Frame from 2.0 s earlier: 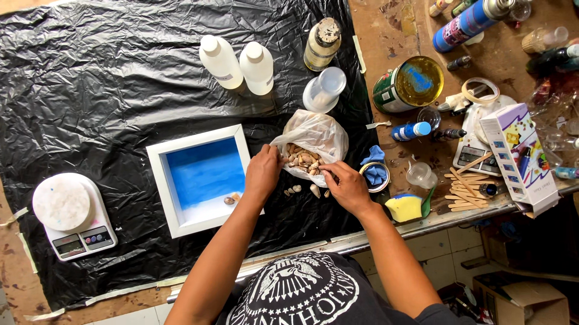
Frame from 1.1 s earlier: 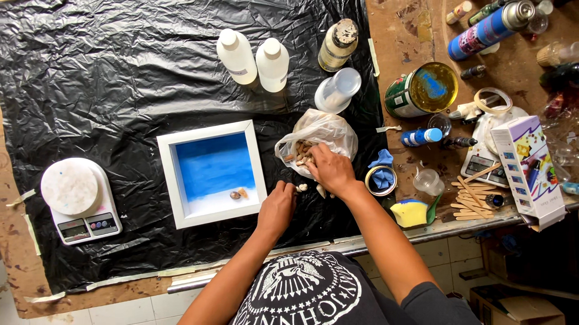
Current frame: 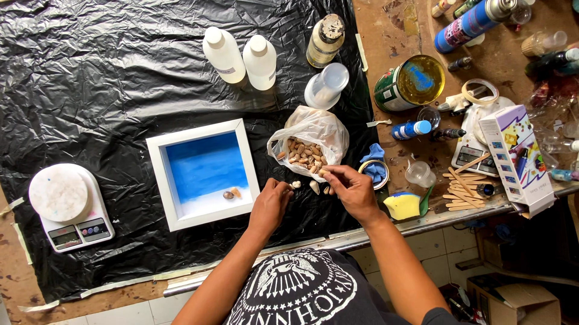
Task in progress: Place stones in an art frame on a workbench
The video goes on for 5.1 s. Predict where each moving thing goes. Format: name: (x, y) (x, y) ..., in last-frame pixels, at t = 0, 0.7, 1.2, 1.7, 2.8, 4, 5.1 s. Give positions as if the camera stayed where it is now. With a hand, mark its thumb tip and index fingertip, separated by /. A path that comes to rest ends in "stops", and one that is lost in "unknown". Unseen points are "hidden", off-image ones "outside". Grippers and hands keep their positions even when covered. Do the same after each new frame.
white plastic bag of pebbles: (309, 142) (316, 141) (314, 135) (315, 136) (316, 141) (321, 133) (317, 137)
left hand: (290, 193)/(288, 192) (299, 164)/(305, 159) (312, 155)/(313, 151) (314, 164)/(312, 157) (307, 161)/(313, 151) (324, 152)/(327, 139) (285, 179)/(286, 174)
right hand: (325, 175)/(322, 166) (319, 174)/(316, 169) (324, 162)/(324, 150) (327, 167)/(324, 152) (332, 165)/(331, 161) (348, 142)/(342, 136) (331, 143)/(336, 137)

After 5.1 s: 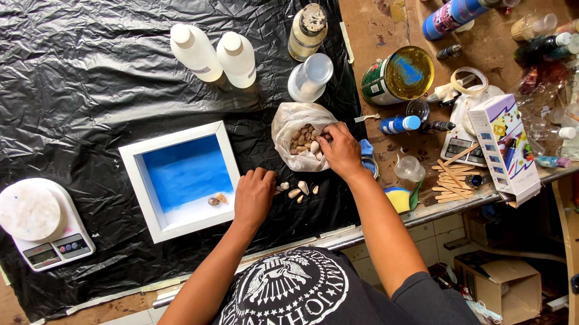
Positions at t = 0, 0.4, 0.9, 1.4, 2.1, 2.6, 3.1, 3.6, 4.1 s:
left hand: (272, 181)/(273, 176) (287, 172)/(288, 164) (239, 151)/(243, 142) (255, 182)/(252, 177) (292, 180)/(292, 172) (284, 174)/(280, 168) (302, 138)/(310, 119) (299, 149)/(306, 129) (304, 127)/(292, 97)
right hand: (318, 141)/(323, 134) (313, 175)/(313, 172) (327, 165)/(320, 159) (336, 153)/(334, 138) (328, 144)/(327, 131) (329, 146)/(328, 135) (329, 143)/(327, 131) (321, 142)/(317, 136) (314, 154)/(309, 150)

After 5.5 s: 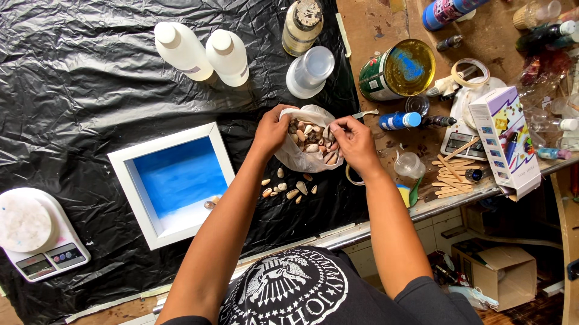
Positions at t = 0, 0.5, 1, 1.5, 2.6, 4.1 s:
large gray-brown oval stone: hidden (329, 144) (301, 167) (252, 166) (240, 133) (240, 133)
left hand: (289, 116)/(299, 108) (284, 131)/(286, 110) (290, 172)/(295, 155) (252, 164)/(254, 151) (304, 187)/(305, 181) (301, 147)/(283, 120)
right hand: (331, 128)/(329, 126) (334, 135)/(328, 135) (302, 174)/(306, 152) (316, 155)/(314, 145) (332, 171)/(331, 155) (338, 140)/(329, 129)

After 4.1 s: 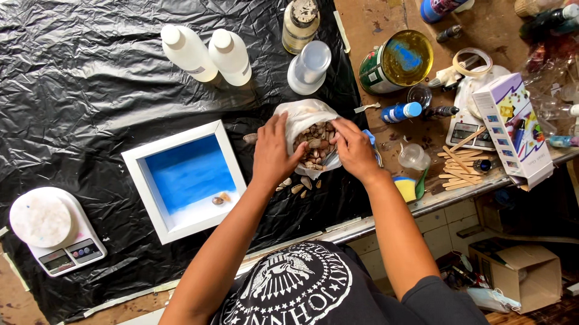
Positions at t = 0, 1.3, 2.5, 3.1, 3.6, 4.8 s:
left hand: (303, 141)/(285, 116) (292, 114)/(297, 113) (283, 139)/(286, 129) (291, 145)/(293, 135) (281, 145)/(266, 123) (292, 124)/(295, 108)
right hand: (339, 134)/(330, 124) (321, 130)/(318, 126) (335, 141)/(334, 139) (336, 139)/(333, 143) (306, 146)/(302, 141) (298, 181)/(297, 175)

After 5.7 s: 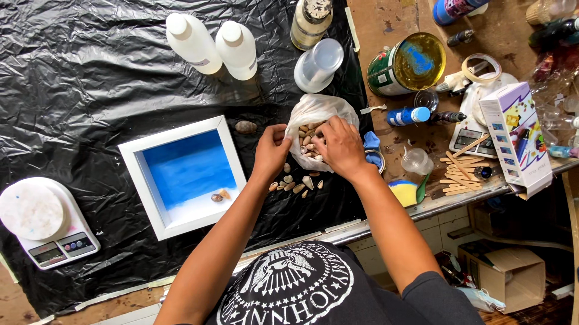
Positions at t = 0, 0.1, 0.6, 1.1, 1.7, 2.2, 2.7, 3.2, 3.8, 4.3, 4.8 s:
tape roll with blue glove inside: (373, 162) (373, 162) (373, 162) (368, 167) (388, 155) stops
left hand: (290, 138)/(283, 127) (284, 140)/(279, 130) (285, 197)/(285, 188) (273, 190)/(265, 182) (257, 217)/(250, 225) (268, 215)/(262, 221) (269, 211)/(269, 209) (270, 206)/(273, 200) (266, 180)/(264, 176) (271, 191)/(264, 183) (287, 187)/(289, 178)
right hand: (314, 139)/(319, 132) (314, 142)/(319, 133) (294, 189)/(287, 194) (353, 172)/(366, 160) (336, 161)/(328, 156) (317, 161)/(317, 152) (318, 155)/(319, 153) (308, 159)/(306, 158) (313, 178)/(307, 178) (308, 154)/(308, 150) (301, 175)/(299, 175)

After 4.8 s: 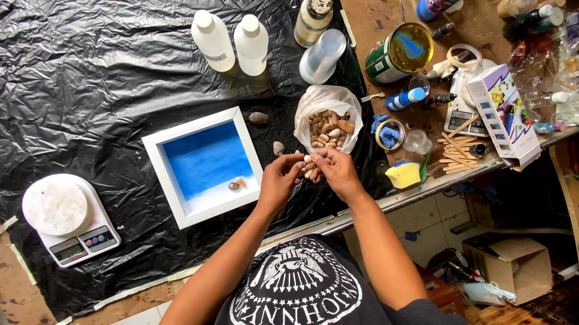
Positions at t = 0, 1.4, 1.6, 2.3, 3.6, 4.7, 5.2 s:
small round white pebble: (308, 159) (281, 162) stops
small pale pinkish pebble: hidden hidden hidden (307, 168) (299, 179) (308, 178) (305, 177)
left hand: (302, 164)/(303, 157) (277, 162)/(275, 157) (275, 165)/(274, 161) (305, 168)/(307, 161) (302, 184)/(301, 177) (305, 181)/(309, 170) (303, 179)/(306, 168)
right hand: (314, 154)/(311, 155) (313, 144)/(313, 137) (312, 145)/(314, 139) (312, 168)/(308, 169) (306, 178)/(302, 177) (311, 180)/(309, 175) (311, 179)/(310, 175)

